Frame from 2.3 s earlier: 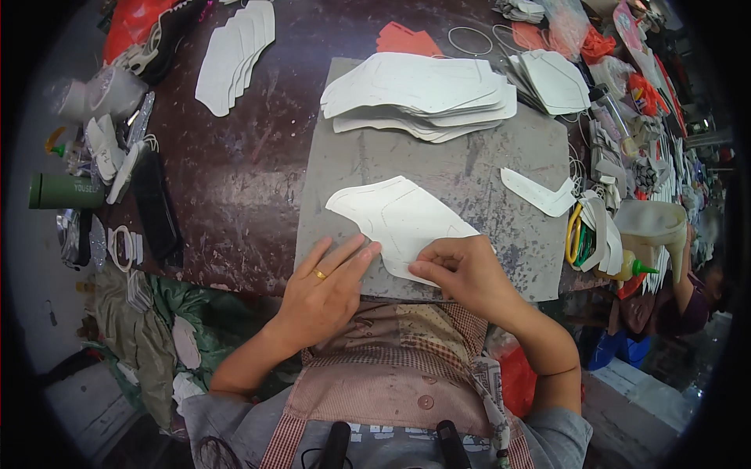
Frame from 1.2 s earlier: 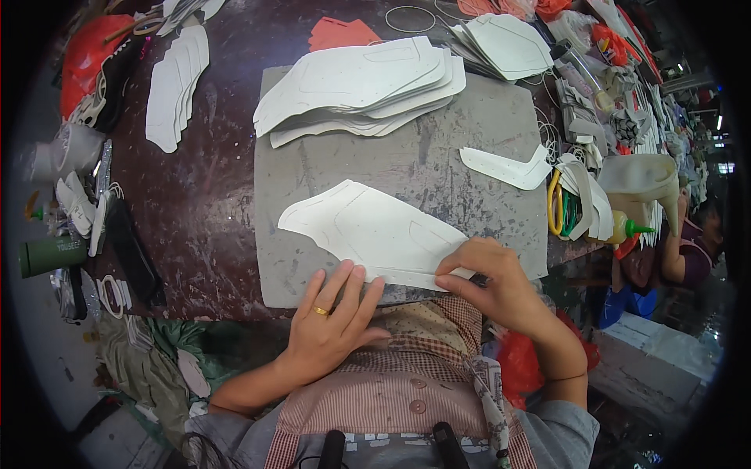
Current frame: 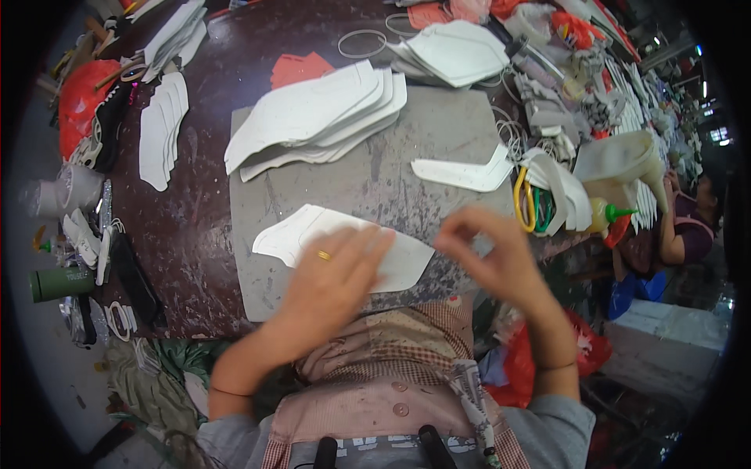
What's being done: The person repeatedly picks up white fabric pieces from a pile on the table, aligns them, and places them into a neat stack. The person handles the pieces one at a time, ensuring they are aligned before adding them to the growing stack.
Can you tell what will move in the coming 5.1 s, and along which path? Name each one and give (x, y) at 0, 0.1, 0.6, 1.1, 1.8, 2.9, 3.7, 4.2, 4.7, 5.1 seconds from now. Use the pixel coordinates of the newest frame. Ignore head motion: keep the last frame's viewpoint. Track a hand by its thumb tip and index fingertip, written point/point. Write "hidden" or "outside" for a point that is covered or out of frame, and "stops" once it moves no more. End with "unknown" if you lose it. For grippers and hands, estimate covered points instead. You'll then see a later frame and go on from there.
white fabric shoe panel: (340, 240) (349, 251) (319, 104) (306, 105) stops
white fabric shoe panel: (154, 141) (154, 141) (154, 141) (158, 132) (326, 243) (321, 244) (334, 244) (328, 244) (335, 245) (346, 243)
white angled reinforcement strip: (467, 174) (467, 174) (457, 164) (463, 166) (468, 234) (354, 277) (385, 269) hidden hidden hidden
left hand: (381, 282)/(388, 238) (360, 251)/(377, 213) (302, 90)/(309, 66) (178, 145)/(161, 144) (302, 297)/(314, 273) (337, 339)/(333, 321) (369, 331)/(354, 286) (416, 323)/(398, 276) (420, 311)/(403, 259) (351, 242)/(351, 211)
right hand: (432, 243)/(436, 229) (420, 253)/(424, 243) (446, 182)/(443, 165) (459, 184)/(459, 176) (464, 231)/(457, 229) (357, 271)/(366, 269) (403, 261)/(407, 255) (408, 252)/(409, 234) (418, 226)/(421, 209) (422, 230)/(420, 215)

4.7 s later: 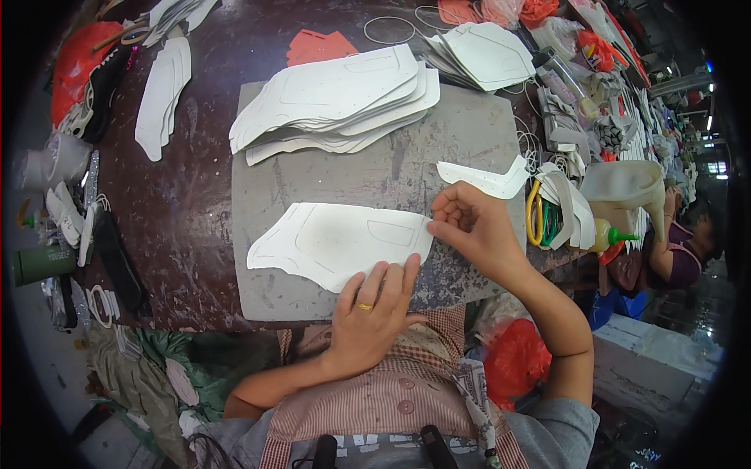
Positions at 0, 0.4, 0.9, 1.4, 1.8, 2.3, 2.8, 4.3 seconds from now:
white fabric shoe panel: (343, 242) (359, 242) (344, 81) (319, 87) stops
white fabric shoe panel: (154, 106) (154, 106) (154, 106) (161, 96) (158, 131) (351, 279) (325, 248) (337, 245)
white angled reinforcement strip: (485, 179) (485, 179) (478, 172) (477, 221) (465, 219) (480, 220) (397, 250) (389, 284)
left hand: (423, 315)/(413, 262) (362, 241)/(368, 209) (327, 57)/(319, 33) (179, 117)/(164, 103) (153, 142)/(134, 135) (320, 254)/(330, 222) (315, 311)/(307, 283) (352, 329)/(342, 296)
right hand: (431, 229)/(436, 212) (439, 236)/(438, 220) (480, 184)/(483, 173) (477, 230)/(475, 223) (470, 228)/(468, 220) (483, 224)/(478, 216) (419, 265)/(421, 261) (412, 286)/(412, 271)

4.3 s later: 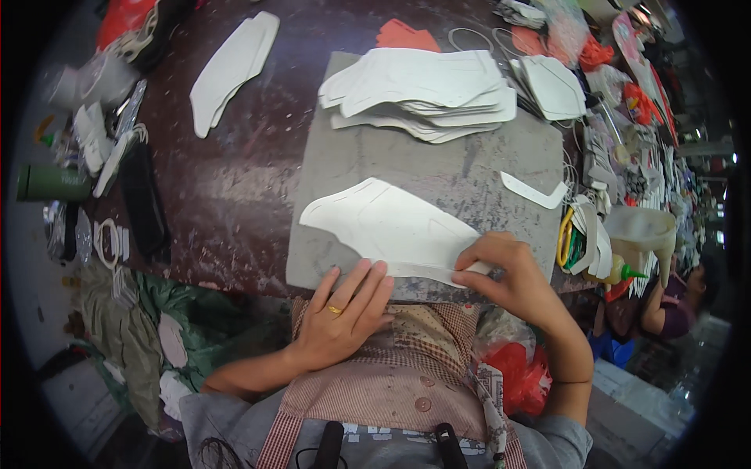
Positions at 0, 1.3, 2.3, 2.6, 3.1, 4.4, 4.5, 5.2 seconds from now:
white fabric shoe panel: (393, 229) (391, 224) (413, 73) stops
white fabric shoe panel: (227, 74) (227, 74) (220, 72) (188, 65) (430, 240) (401, 225) stops
white angled reinforcement strip: (536, 195) (536, 195) (511, 189) (522, 217) (512, 250) (422, 275) (429, 274) hidden
left hand: (386, 315)/(388, 279) (439, 289)/(457, 242) (220, 73)/(195, 62) (168, 80)/(160, 71) (403, 219)/(434, 198) (403, 326)/(397, 282) (404, 331)/(398, 281) (421, 318)/(424, 266)
right hand: (458, 280)/(461, 265) (486, 229)/(495, 219) (516, 201)/(524, 192) (522, 219)/(530, 218) (516, 248)/(513, 245) (419, 274)/(424, 264) (444, 282)/(452, 270) (462, 264)/(468, 261)

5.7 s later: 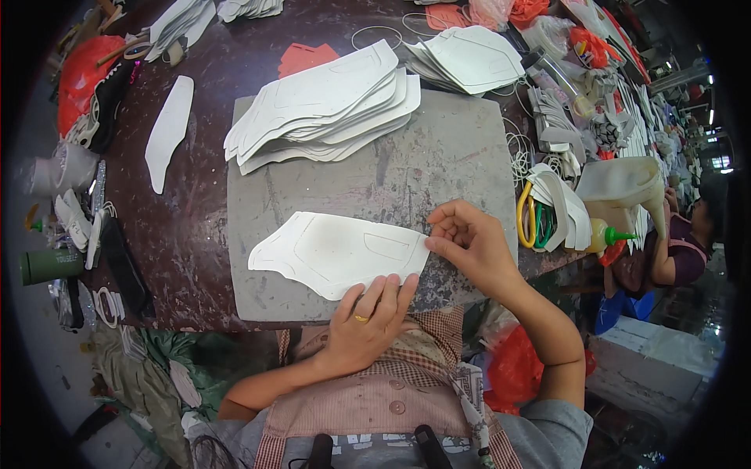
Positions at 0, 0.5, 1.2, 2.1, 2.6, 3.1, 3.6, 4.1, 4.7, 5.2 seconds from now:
white fabric shoe panel: (338, 252) (354, 254) (318, 95) stops
white fabric shoe panel: (169, 131) (169, 131) (169, 131) (290, 304) (373, 243) (353, 246) (347, 238) stops
white angled reinforcement strip: hidden hidden hidden (550, 102) (556, 103) (525, 189) (363, 283) (366, 284) (391, 285) hidden
left hand: (414, 323)/(410, 281) (351, 260)/(369, 223) (221, 94)/(199, 68) (229, 282)/(238, 253) (344, 216)/(379, 206) (314, 293)/(333, 268) (316, 309)/(306, 282) (362, 333)/(348, 297) (353, 324)/(355, 293) (399, 336)/(394, 289)
right hand: (428, 246)/(432, 225) (424, 239)/(425, 230) (592, 141)/(591, 122) (547, 110)/(553, 105) (559, 109)/(560, 103) (537, 195)/(531, 188) (357, 279)/(369, 282) (358, 278)/(370, 280) (416, 289)/(417, 279) (407, 281)/(411, 274)

